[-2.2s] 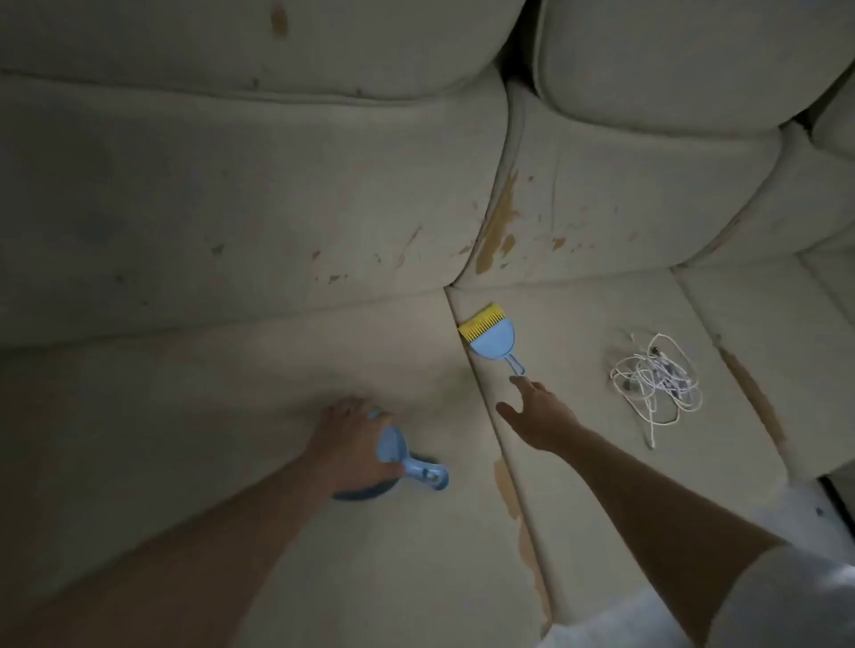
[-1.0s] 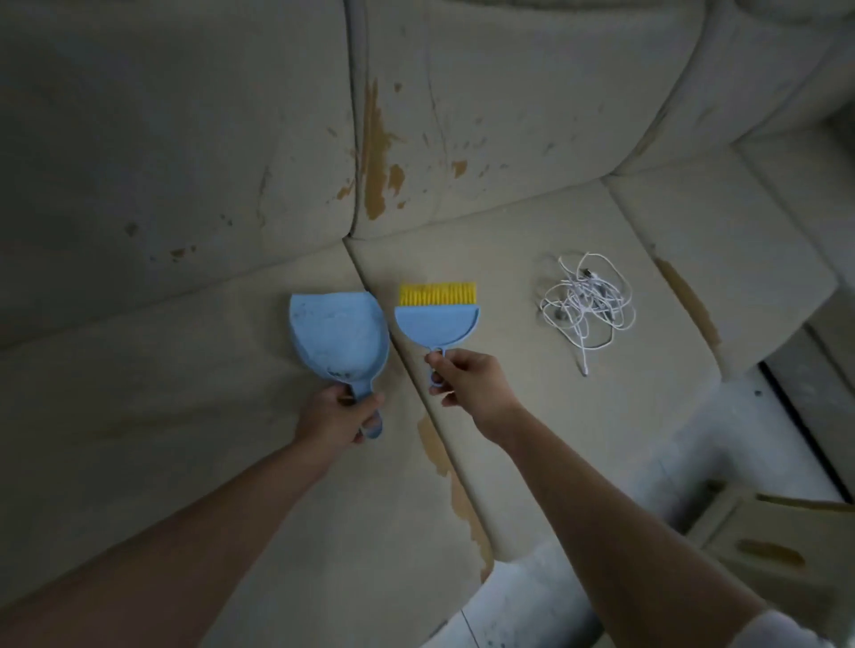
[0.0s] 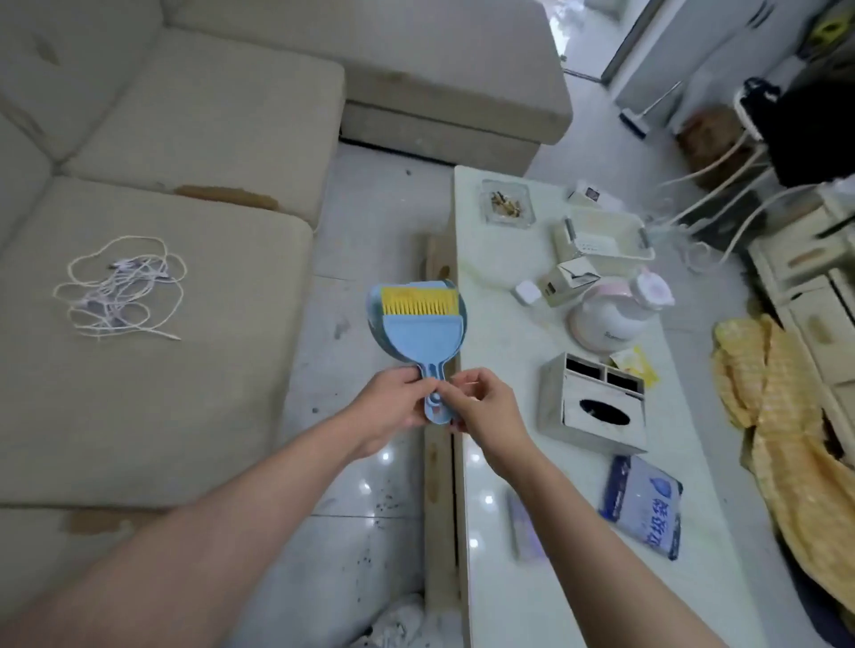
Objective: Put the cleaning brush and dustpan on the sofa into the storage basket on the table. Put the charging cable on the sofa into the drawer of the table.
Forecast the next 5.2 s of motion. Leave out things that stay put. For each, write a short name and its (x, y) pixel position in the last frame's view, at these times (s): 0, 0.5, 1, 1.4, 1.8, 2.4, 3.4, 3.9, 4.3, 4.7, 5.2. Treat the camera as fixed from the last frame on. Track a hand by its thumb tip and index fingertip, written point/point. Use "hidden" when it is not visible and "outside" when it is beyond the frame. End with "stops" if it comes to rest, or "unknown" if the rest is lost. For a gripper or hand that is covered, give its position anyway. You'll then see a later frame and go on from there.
blue dustpan: (414, 327) (548, 338) (584, 251) (611, 226) (587, 242) stops
blue brush with yellow bristles: (422, 327) (558, 340) (588, 247) (612, 220) (590, 238) stops
bundle of white charging cables: (123, 290) hidden hidden hidden hidden hidden (126, 291) (239, 235) (406, 188) (494, 237) (489, 298)
left hand: (433, 384)/(445, 383) (558, 388)/(559, 387) (569, 267)/(569, 266) (578, 216)/(573, 220) (571, 227)/(569, 231) (482, 194)/(483, 193) (146, 331)/(116, 289) (237, 249)/(235, 250) (428, 185)/(433, 180) (530, 192)/(508, 204) (513, 293)/(539, 300)
right hand: (436, 387)/(448, 389) (564, 391)/(566, 382) (598, 288)/(593, 279) (648, 232)/(639, 231) (619, 248)/(616, 245) (502, 199)/(504, 206) (242, 285)/(234, 262) (258, 220)/(275, 188) (396, 184)/(437, 160) (506, 240)/(512, 231) (494, 303)/(496, 299)

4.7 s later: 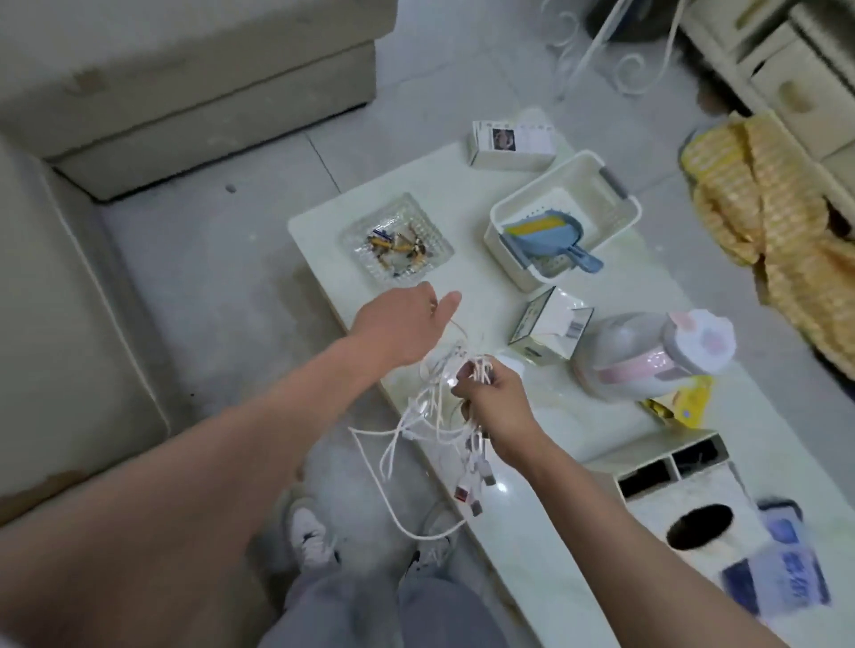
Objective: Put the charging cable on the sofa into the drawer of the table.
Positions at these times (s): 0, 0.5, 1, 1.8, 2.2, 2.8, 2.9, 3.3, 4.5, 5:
bundle of white charging cables: (444, 421) (499, 547) (458, 617) (469, 610) outside outside (492, 647) (503, 633) (529, 624) hidden
small white charger: (507, 375) (507, 375) (525, 476) outside (458, 590) (440, 591) (440, 590) (468, 574) hidden hidden
cream drawer with gold handle: hidden hidden hidden (522, 640) outside outside outside outside (497, 624) (508, 607)
left hand: (453, 293)/(424, 315) (498, 406)/(535, 390) (522, 500)/(536, 473) outside (448, 611)/(474, 592) (433, 611)/(455, 590) (432, 610)/(455, 590) (467, 600)/(480, 561) (524, 590)/(547, 583) (524, 593)/(547, 588)
right hand: (459, 392)/(462, 383) (502, 516)/(505, 524) (466, 607)/(463, 588) (488, 607)/(482, 606) outside/(445, 647) outside (497, 643)/(509, 644) (502, 646)/(523, 642) (477, 623)/(506, 613) (476, 628)/(472, 627)

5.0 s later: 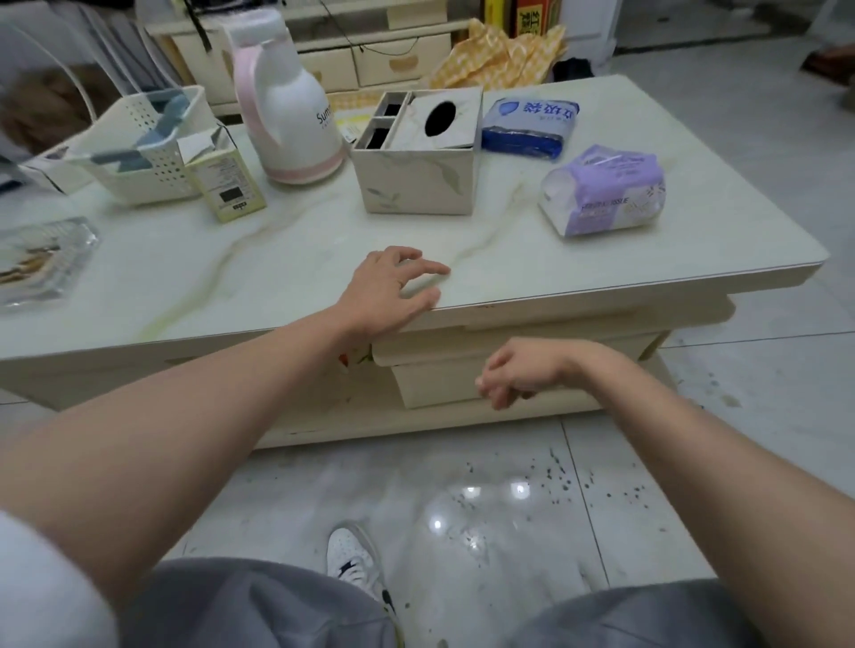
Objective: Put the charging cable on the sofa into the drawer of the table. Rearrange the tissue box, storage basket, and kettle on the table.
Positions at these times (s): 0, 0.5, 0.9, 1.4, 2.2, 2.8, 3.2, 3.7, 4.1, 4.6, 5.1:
purple tissue pack: (604, 191) (575, 195) (522, 162) (461, 11) (435, 106) (439, 112) stops
marble-patterned tissue box: (421, 151) (421, 151) (426, 149) (421, 110) (428, 128) (436, 184) (425, 115) (418, 123) stops
blue pack of garbage bags: (529, 127) (529, 127) (529, 127) (529, 127) (529, 127) (528, 121) (441, 109) (429, 94) stops
white plastic storage basket: (144, 147) (144, 147) (144, 147) (144, 147) (144, 147) (144, 147) (144, 147) (144, 147) (162, 149) outside outside
left hand: (435, 291)/(445, 269) (413, 110)/(418, 115) (489, 114)/(435, 132) (411, 38)/(397, 77) (433, 47)/(421, 76) (476, 133)/(463, 97) (390, 1)/(404, 17) (107, 56)/(100, 63) (87, 132)/(89, 135) outside outside
right hand: (477, 384)/(483, 398) (587, 231)/(589, 208) (527, 176)/(537, 171) (474, 14)/outside (455, 108)/(448, 110) (519, 119)/(542, 123) (457, 90)/(461, 102) outside (156, 102)/(192, 123) outside outside

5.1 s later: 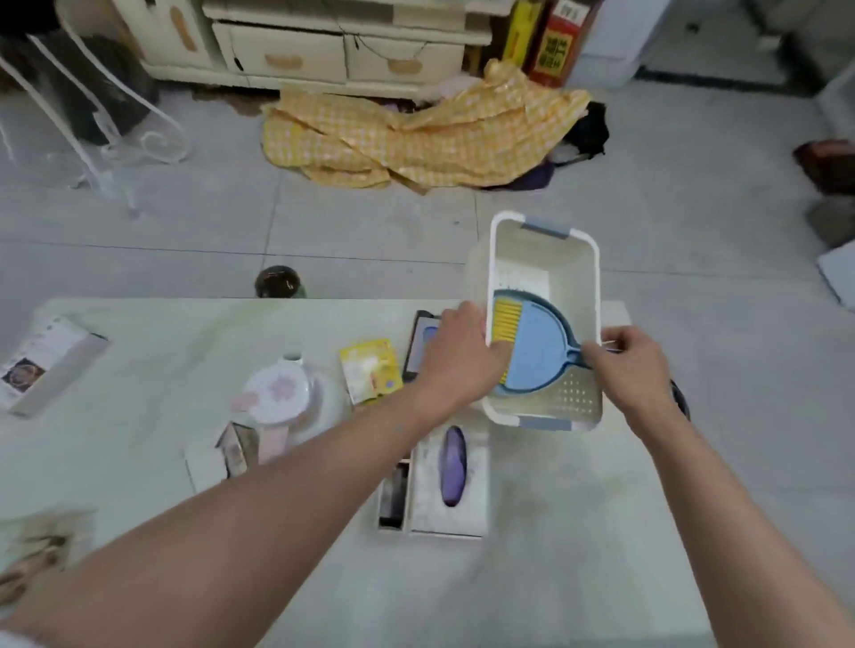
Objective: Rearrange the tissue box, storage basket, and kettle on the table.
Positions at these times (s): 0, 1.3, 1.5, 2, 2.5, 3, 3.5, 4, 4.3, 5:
marble-patterned tissue box: (436, 474) (427, 472) (431, 472) (485, 459) (488, 462) (469, 389) (483, 357) (499, 354) stops
blue pack of garbage bags: (422, 345) (422, 345) (422, 345) (445, 348) (454, 335) (504, 354) (486, 327) (499, 331) stops
white plastic storage basket: (540, 322) (606, 360) stops
white and pink kettle: (285, 404) (285, 404) (285, 404) (285, 404) (285, 404) (285, 404) (285, 404) (285, 404) (285, 404) (312, 407)
yellow medicine box: (371, 370) (371, 370) (371, 370) (371, 370) (371, 370) (371, 370) (371, 370) (359, 367) (315, 337) (256, 342)
green and white medicine box: (223, 457) (223, 457) (223, 457) (223, 457) (223, 457) (223, 457) (223, 457) (223, 457) (223, 457) (175, 409)
left hand: (502, 339)/(487, 337) (402, 415)/(384, 396) (396, 409)/(393, 409) (425, 406)/(422, 387) (438, 426)/(425, 431) (422, 375)/(422, 381) (435, 335)/(429, 322) (294, 392)/(279, 340) (219, 373)/(196, 357) (170, 399)/(136, 393)
right hand: (584, 346)/(592, 340) (451, 435)/(462, 404) (466, 428)/(467, 402) (467, 374)/(479, 342) (462, 346)/(466, 337) (523, 350)/(520, 348) (493, 320)/(505, 287) (368, 392)/(368, 366) (326, 355)/(323, 345) (319, 369)/(321, 382)

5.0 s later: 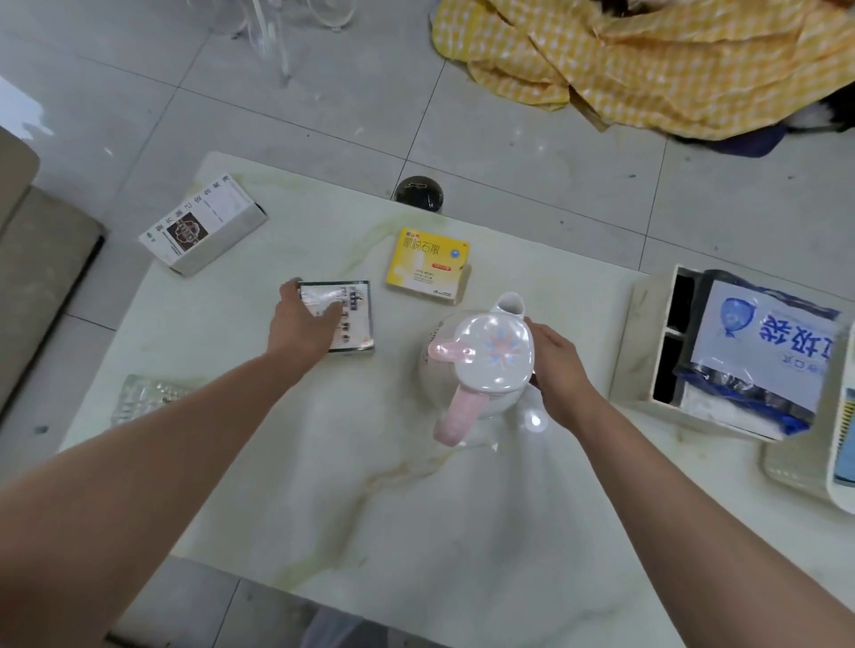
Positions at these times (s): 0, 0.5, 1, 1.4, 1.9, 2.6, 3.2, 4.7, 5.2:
white and pink kettle: (478, 362) (494, 361) (607, 292) (615, 289) (579, 293) stops
glass ashtray: (150, 398) (150, 398) (150, 398) (150, 398) (150, 398) (181, 420) (198, 349) (226, 234) (226, 234)
long white medicine box: (203, 224) (203, 224) (203, 224) (203, 224) (203, 224) (203, 224) (204, 221) (355, 238) (355, 238)
left hand: (335, 305)/(299, 285) (459, 328)/(475, 311) (575, 268)/(578, 255) (574, 280)/(560, 256) (209, 296)/(218, 286) (144, 374)/(141, 372) (159, 306)/(154, 307) (557, 402)/(538, 363) outside
right hand: (516, 326)/(506, 339) (523, 331)/(499, 345) (650, 294)/(626, 284) (636, 357)/(626, 370) (322, 342)/(328, 343) (234, 418)/(234, 427) (162, 204)/(268, 201) (566, 427)/(582, 411) outside

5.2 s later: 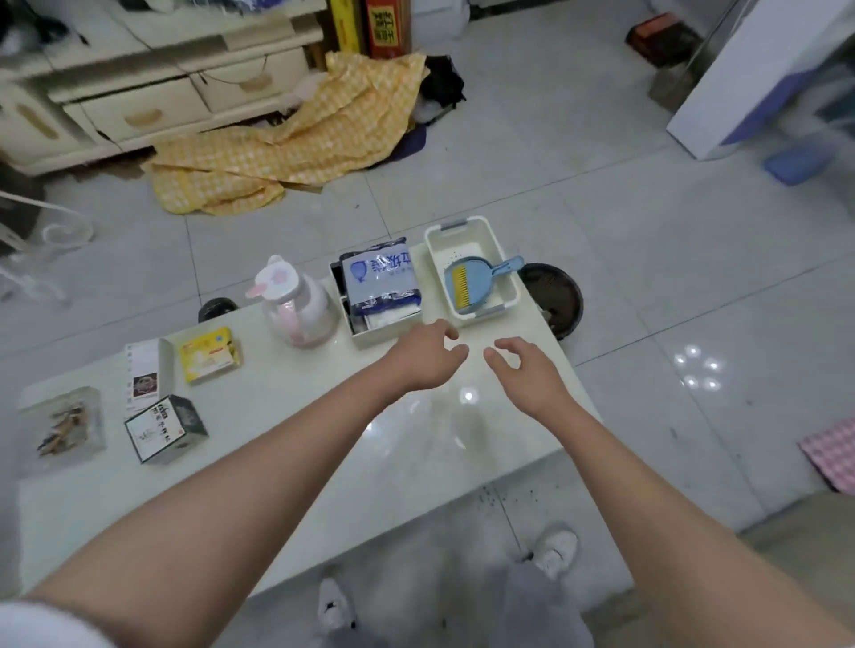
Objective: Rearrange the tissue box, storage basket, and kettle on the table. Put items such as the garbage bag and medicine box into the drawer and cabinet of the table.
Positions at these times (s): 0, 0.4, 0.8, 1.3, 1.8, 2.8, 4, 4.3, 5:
cream drawer with gold handle: hidden hidden hidden hidden hidden (386, 314) (386, 314) (386, 314) (360, 320)
blue pack of garbage bags: (381, 279) (381, 279) (381, 279) (381, 279) (381, 279) (381, 279) (340, 243) (357, 245) (366, 256)
left hand: (466, 344)/(455, 332) (633, 241)/(610, 242) (628, 132)/(606, 146) (583, 20)/(555, 40) (451, 28)/(441, 56) (339, 156)/(346, 166) (338, 229)/(349, 239) (355, 236)/(363, 239) (360, 245)/(372, 257)
right hand: (484, 348)/(490, 342) (650, 253)/(640, 259) (652, 112)/(637, 127) outside/(586, 16) outside/(431, 15) (260, 143)/(263, 163) (314, 281)/(275, 316) (328, 286)/(301, 306) (367, 291)/(365, 290)

